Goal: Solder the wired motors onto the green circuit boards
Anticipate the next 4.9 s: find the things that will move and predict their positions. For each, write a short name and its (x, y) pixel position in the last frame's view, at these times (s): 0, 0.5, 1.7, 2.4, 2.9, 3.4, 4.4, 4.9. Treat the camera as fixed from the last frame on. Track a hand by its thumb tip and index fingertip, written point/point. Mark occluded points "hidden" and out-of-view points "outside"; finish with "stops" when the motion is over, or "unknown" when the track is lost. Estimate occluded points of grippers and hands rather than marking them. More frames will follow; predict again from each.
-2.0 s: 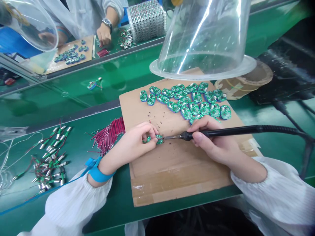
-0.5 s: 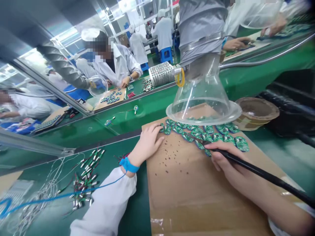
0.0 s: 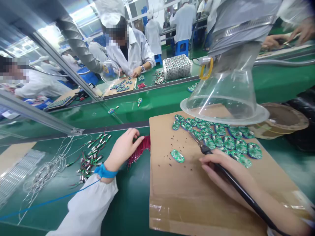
black soldering iron: (224, 172) (194, 171) (240, 165) (263, 171) (257, 167) (239, 168) (202, 169) (202, 170)
bunch of green circuit boards: (193, 87) (193, 87) (193, 87) (193, 87) (167, 88) (160, 96) (163, 126) (163, 126)
left hand: (144, 138)/(141, 139) (136, 136)/(134, 140) (175, 154)/(175, 158) (139, 133)/(137, 136) (165, 97)/(162, 87) (164, 99)/(160, 97) (141, 144)/(139, 142) (148, 141)/(148, 142)
right hand: (205, 164)/(201, 161) (190, 168)/(177, 165) (219, 158)/(220, 149) (245, 166)/(245, 153) (242, 169)/(245, 157) unknown

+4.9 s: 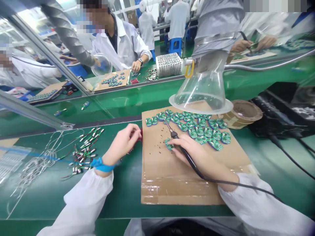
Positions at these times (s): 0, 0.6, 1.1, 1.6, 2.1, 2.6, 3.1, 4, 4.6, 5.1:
black soldering iron: (185, 153) (209, 141) (205, 145) (202, 145) (202, 146) (202, 144) (201, 145) (186, 149) (178, 151) (177, 152)
green circuit board: (169, 144) (169, 144) (169, 144) (169, 144) (170, 143) (170, 143) (169, 143) (168, 144) (167, 147) (165, 151)
short red wire: (140, 134) (163, 142) hidden hidden hidden hidden hidden hidden (163, 138) (160, 142)
left hand: (140, 133)/(141, 134) (165, 149)/(164, 151) (165, 149)/(164, 151) (165, 150)/(164, 152) (164, 150)/(163, 152) (164, 149)/(162, 152) (164, 149)/(162, 152) (158, 142)/(160, 139) (98, 134)/(99, 135) (122, 130)/(125, 129)
right hand: (177, 148)/(170, 144) (200, 138)/(200, 138) (196, 143)/(195, 143) (194, 144)/(194, 144) (193, 145)/(192, 144) (194, 143)/(193, 143) (192, 144)/(191, 144) unknown

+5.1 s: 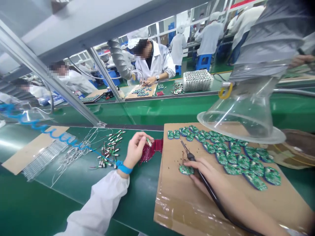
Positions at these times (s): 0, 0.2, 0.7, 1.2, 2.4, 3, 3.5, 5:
black soldering iron: (202, 176) (217, 172) (222, 173) (250, 176) (242, 176) (244, 178) (246, 178) (244, 179)
small wired motor: (149, 142) (153, 145) (164, 153) (177, 163) (179, 166) stops
left hand: (146, 137)/(148, 137) (174, 144)/(175, 140) (184, 155)/(184, 154) (187, 164)/(186, 167) (187, 168)/(187, 170) stops
right hand: (195, 175)/(186, 165) (204, 167)/(199, 159) (209, 164)/(203, 161) (232, 171)/(229, 162) (228, 170)/(226, 173) (228, 171)/(225, 173) (230, 171)/(227, 173) (227, 172)/(224, 173)

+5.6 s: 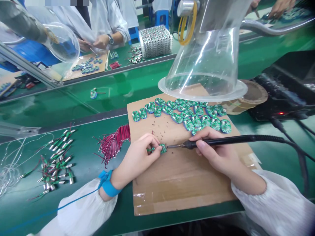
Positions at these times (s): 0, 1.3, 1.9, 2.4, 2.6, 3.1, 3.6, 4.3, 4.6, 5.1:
black soldering iron: (209, 142) (211, 142) (211, 141) (210, 141) (214, 139) (218, 134) (219, 133) (221, 140) (213, 142) (211, 143)
right hand: (195, 141)/(193, 142) (196, 140)/(193, 140) (195, 140)/(192, 140) (195, 140)/(193, 139) (200, 136)/(197, 136) (208, 129)/(204, 129) (207, 129)/(203, 127) (209, 136)/(209, 139) (199, 139)/(201, 143) (196, 141)/(197, 143)

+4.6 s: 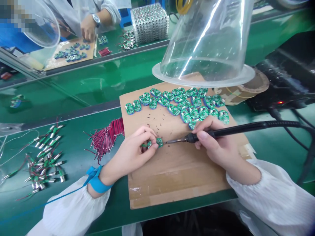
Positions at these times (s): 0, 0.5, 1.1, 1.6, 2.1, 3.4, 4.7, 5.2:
right hand: (197, 132)/(198, 135) (193, 134)/(194, 136) (190, 134)/(192, 136) (189, 137)/(191, 138) (195, 133)/(196, 135) (192, 137)/(194, 139) (190, 137)/(192, 139) (189, 136)/(191, 138)

